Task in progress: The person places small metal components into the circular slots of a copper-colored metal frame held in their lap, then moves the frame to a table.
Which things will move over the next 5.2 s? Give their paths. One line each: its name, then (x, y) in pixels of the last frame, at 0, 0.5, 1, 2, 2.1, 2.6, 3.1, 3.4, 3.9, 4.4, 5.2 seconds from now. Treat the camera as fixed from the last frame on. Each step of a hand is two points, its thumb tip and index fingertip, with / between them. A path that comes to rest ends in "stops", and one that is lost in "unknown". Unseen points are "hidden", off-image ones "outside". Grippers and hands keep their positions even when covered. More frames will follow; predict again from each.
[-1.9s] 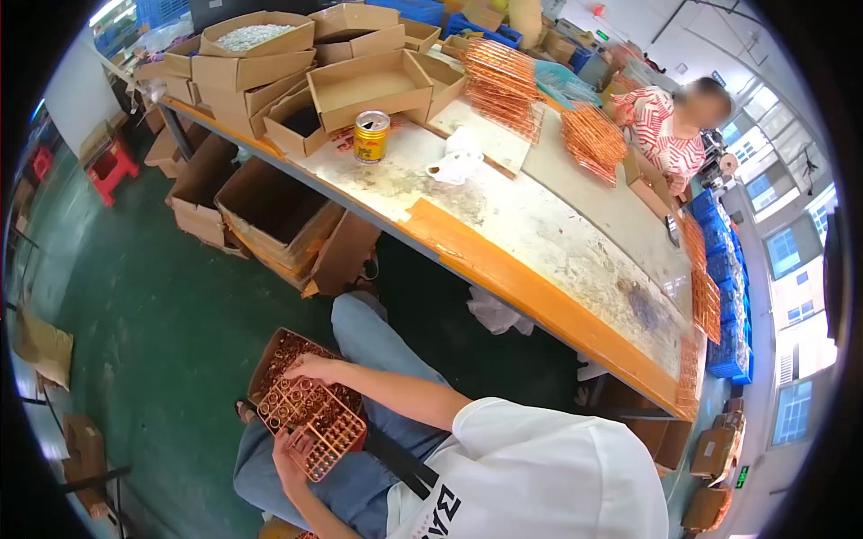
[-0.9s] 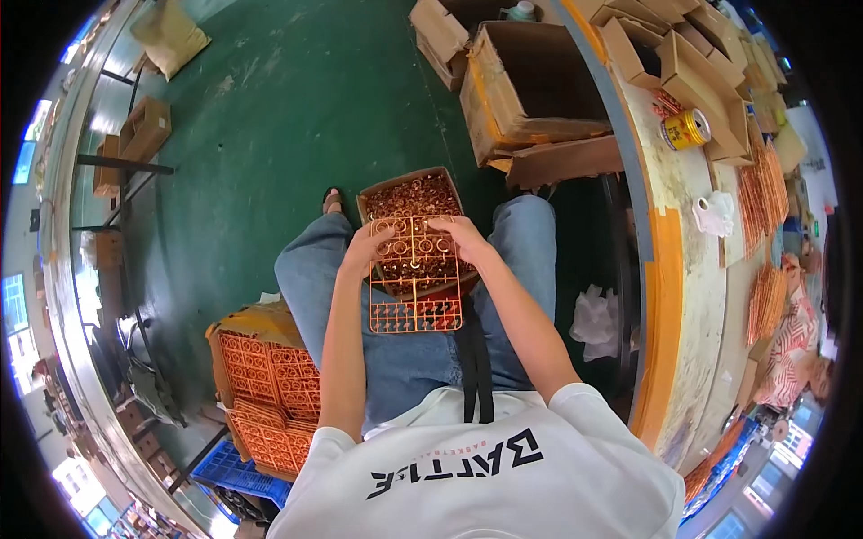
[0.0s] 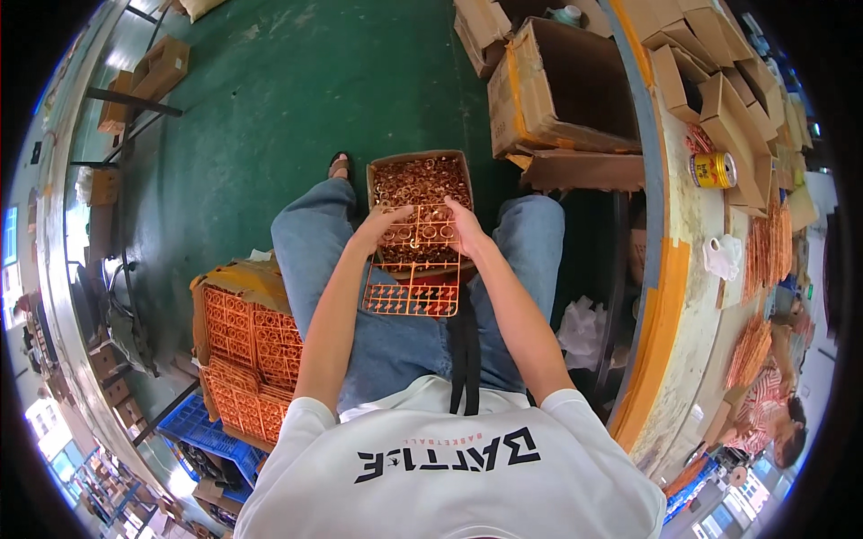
copper-colored ring frame: (415, 260) (418, 261) (420, 255) (432, 255) (432, 254) (427, 247) (429, 248) (429, 247) (423, 240) (421, 239) (427, 205)
left hand: (409, 210)/(409, 215) (396, 219)/(397, 218) (395, 207)/(402, 200) (417, 218)/(415, 215) (419, 226)/(413, 216) (414, 202)/(403, 205) (413, 218)/(407, 209) (417, 208)/(413, 207) (405, 208)/(400, 199) (409, 209)/(400, 197) (375, 259)/(361, 272)
right hand: (449, 197)/(441, 212) (440, 205)/(445, 217) (448, 192)/(445, 203) (450, 217)/(449, 213) (449, 217)/(451, 213) (446, 202)/(446, 206) (446, 205)/(445, 205) (454, 201)/(456, 208) (447, 198)/(447, 196) (451, 191)/(440, 193) (488, 191)/(478, 199)

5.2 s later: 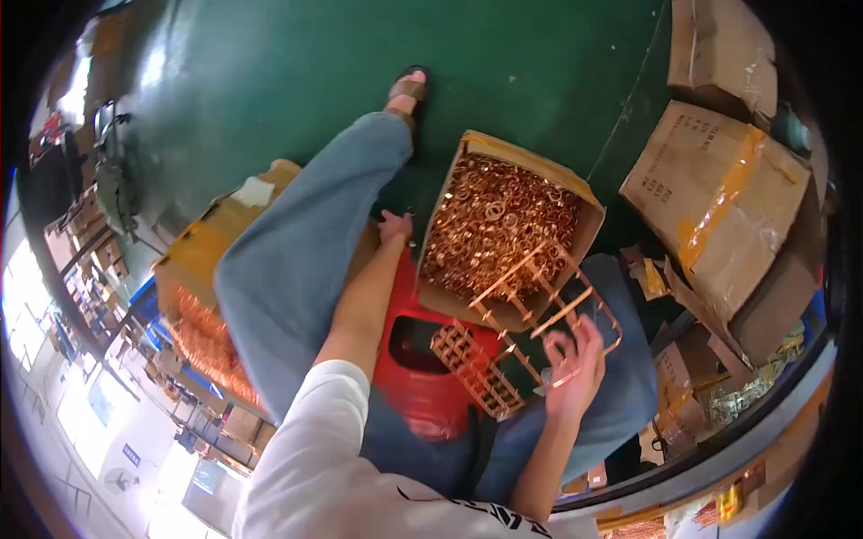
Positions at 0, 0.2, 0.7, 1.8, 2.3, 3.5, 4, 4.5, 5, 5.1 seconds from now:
copper-colored ring frame: (526, 331) (534, 321) outside outside outside hidden hidden hidden hidden hidden
copper-colored ring frame: hidden hidden (484, 526) (484, 526) (458, 522) (514, 297) (519, 285) (499, 289) (476, 300) (485, 305)
left hand: (418, 215)/(394, 218) (417, 200)/(403, 201) (494, 190)/(486, 154) (531, 494)/(541, 477) (568, 524)/(568, 519) (495, 330)/(483, 304) (493, 280)/(500, 268) (484, 275)/(492, 245) (466, 243)/(472, 236) (467, 243)/(472, 238)
right hand: (605, 335)/(587, 316) (596, 346)/(579, 330) outside outside/(617, 538) (461, 524)/(458, 526) (540, 319)/(547, 307) (542, 325)/(544, 315) (528, 316)/(526, 308) (523, 319)/(522, 309) (523, 325)/(522, 312)

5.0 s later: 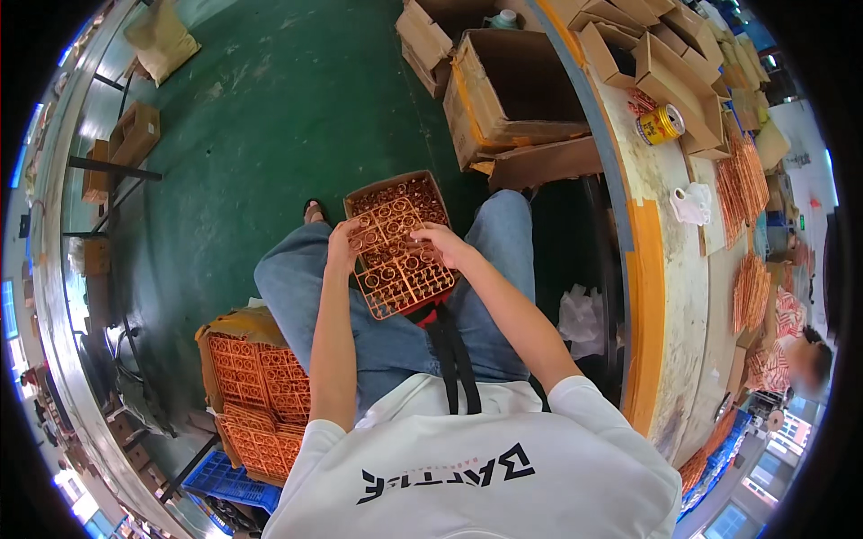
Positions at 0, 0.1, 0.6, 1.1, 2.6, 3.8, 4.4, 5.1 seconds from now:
copper-colored ring frame: (399, 259) (406, 257) (409, 270) (407, 273) (404, 261) (404, 234) (407, 232) (392, 231)
left hand: (359, 219)/(363, 218) (361, 219)/(363, 219) (383, 219)/(380, 223) (383, 229)/(383, 224) (389, 234)/(382, 232) (373, 215)/(379, 218) (378, 228)/(382, 237) (370, 237)/(365, 234)
right hand: (416, 233)/(414, 233) (416, 234)/(414, 232) (417, 218)/(414, 219) (412, 224)/(411, 225) (417, 228)/(416, 228) (427, 234)/(425, 234) (427, 236)/(429, 235) (395, 240)/(400, 230)

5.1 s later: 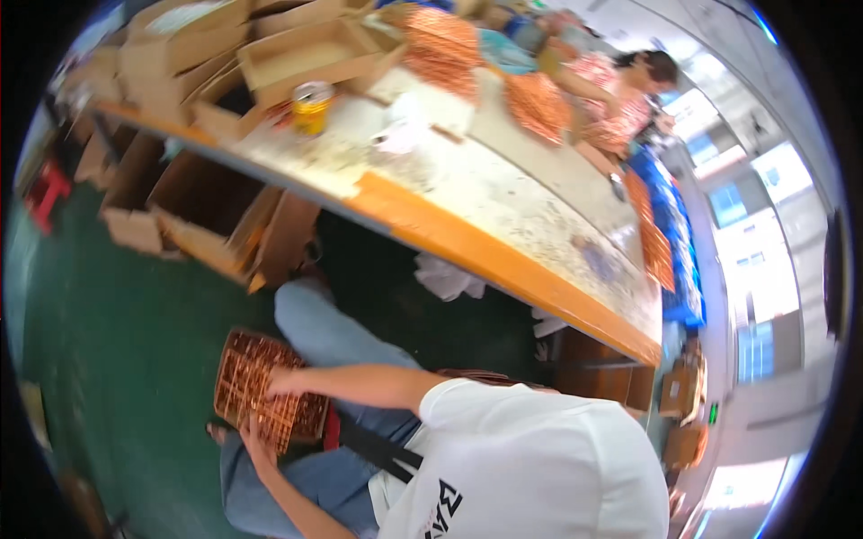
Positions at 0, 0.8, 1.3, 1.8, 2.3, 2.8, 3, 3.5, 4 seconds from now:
copper-colored ring frame: (259, 393) (258, 398) (258, 404) (477, 178) (575, 106) (575, 106) hidden hidden hidden
copper-colored ring frame: hidden hidden hidden (680, 252) (680, 252) (701, 268) (690, 229) (343, 406) (285, 401)
left hand: (252, 416)/(249, 415) (238, 424)/(242, 413) (239, 426)/(241, 417) (299, 273)/(303, 245) (353, 290)/(347, 289) (455, 257)/(445, 255) (567, 289)/(546, 250) (295, 415)/(296, 398) (257, 411)/(239, 405)
right hand: (268, 397)/(263, 385) (259, 384)/(262, 377) (246, 364)/(261, 365) (499, 160)/(483, 170) (653, 227)/(660, 232) (684, 289)/(690, 292) (659, 282)/(667, 276) (336, 326)/(328, 290) (266, 371)/(266, 359)

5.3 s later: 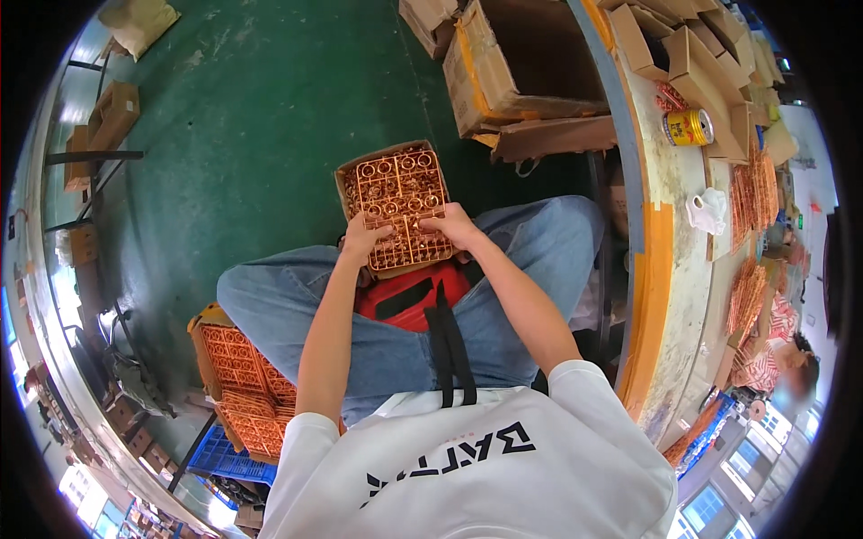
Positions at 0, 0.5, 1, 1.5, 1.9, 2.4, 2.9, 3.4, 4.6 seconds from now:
copper-colored ring frame: (403, 210) (403, 215) (408, 221) (402, 225) (402, 229) (415, 243) (397, 255) (384, 249) (755, 302)
left hand: (392, 229)/(382, 218) (392, 231)/(381, 221) (385, 219)/(381, 209) (390, 227)/(374, 218) (383, 226)/(379, 217) (382, 230)/(382, 228) (373, 208)/(369, 202) (361, 215)/(366, 210) (512, 200)/(504, 194)
right hand: (420, 224)/(418, 220) (422, 227)/(419, 221) (421, 210)/(419, 212) (417, 212)/(416, 217) (419, 224)/(417, 220) (425, 187)/(424, 190) (410, 197)/(409, 199) (409, 216)/(412, 211) (717, 421)/(719, 430)

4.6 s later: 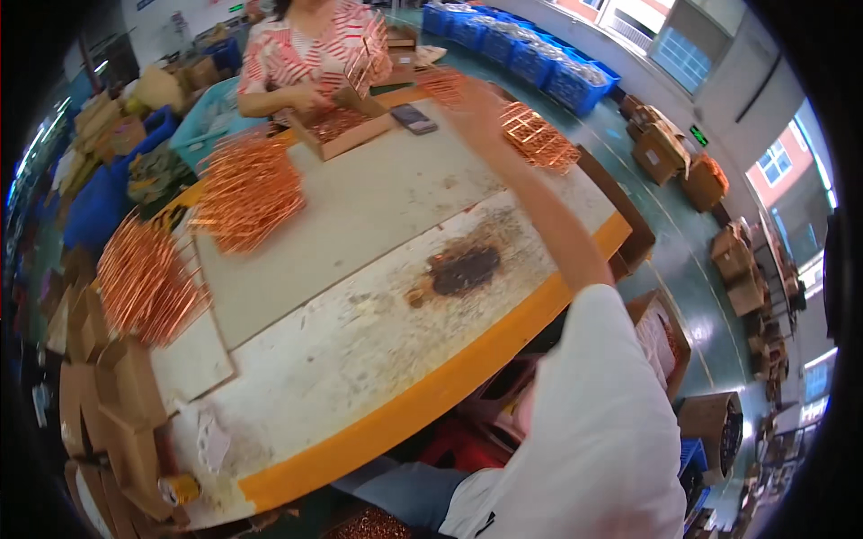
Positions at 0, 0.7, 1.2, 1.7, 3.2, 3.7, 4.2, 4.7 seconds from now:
copper-colored ring frame: (538, 133) (373, 487) outside outside outside outside outside outside
left hand: outside (417, 530)/(370, 514) outside outside outside outside outside outside
right hand: (441, 115)/(455, 97) (439, 477)/(434, 466) outside outside outside outside outside outside

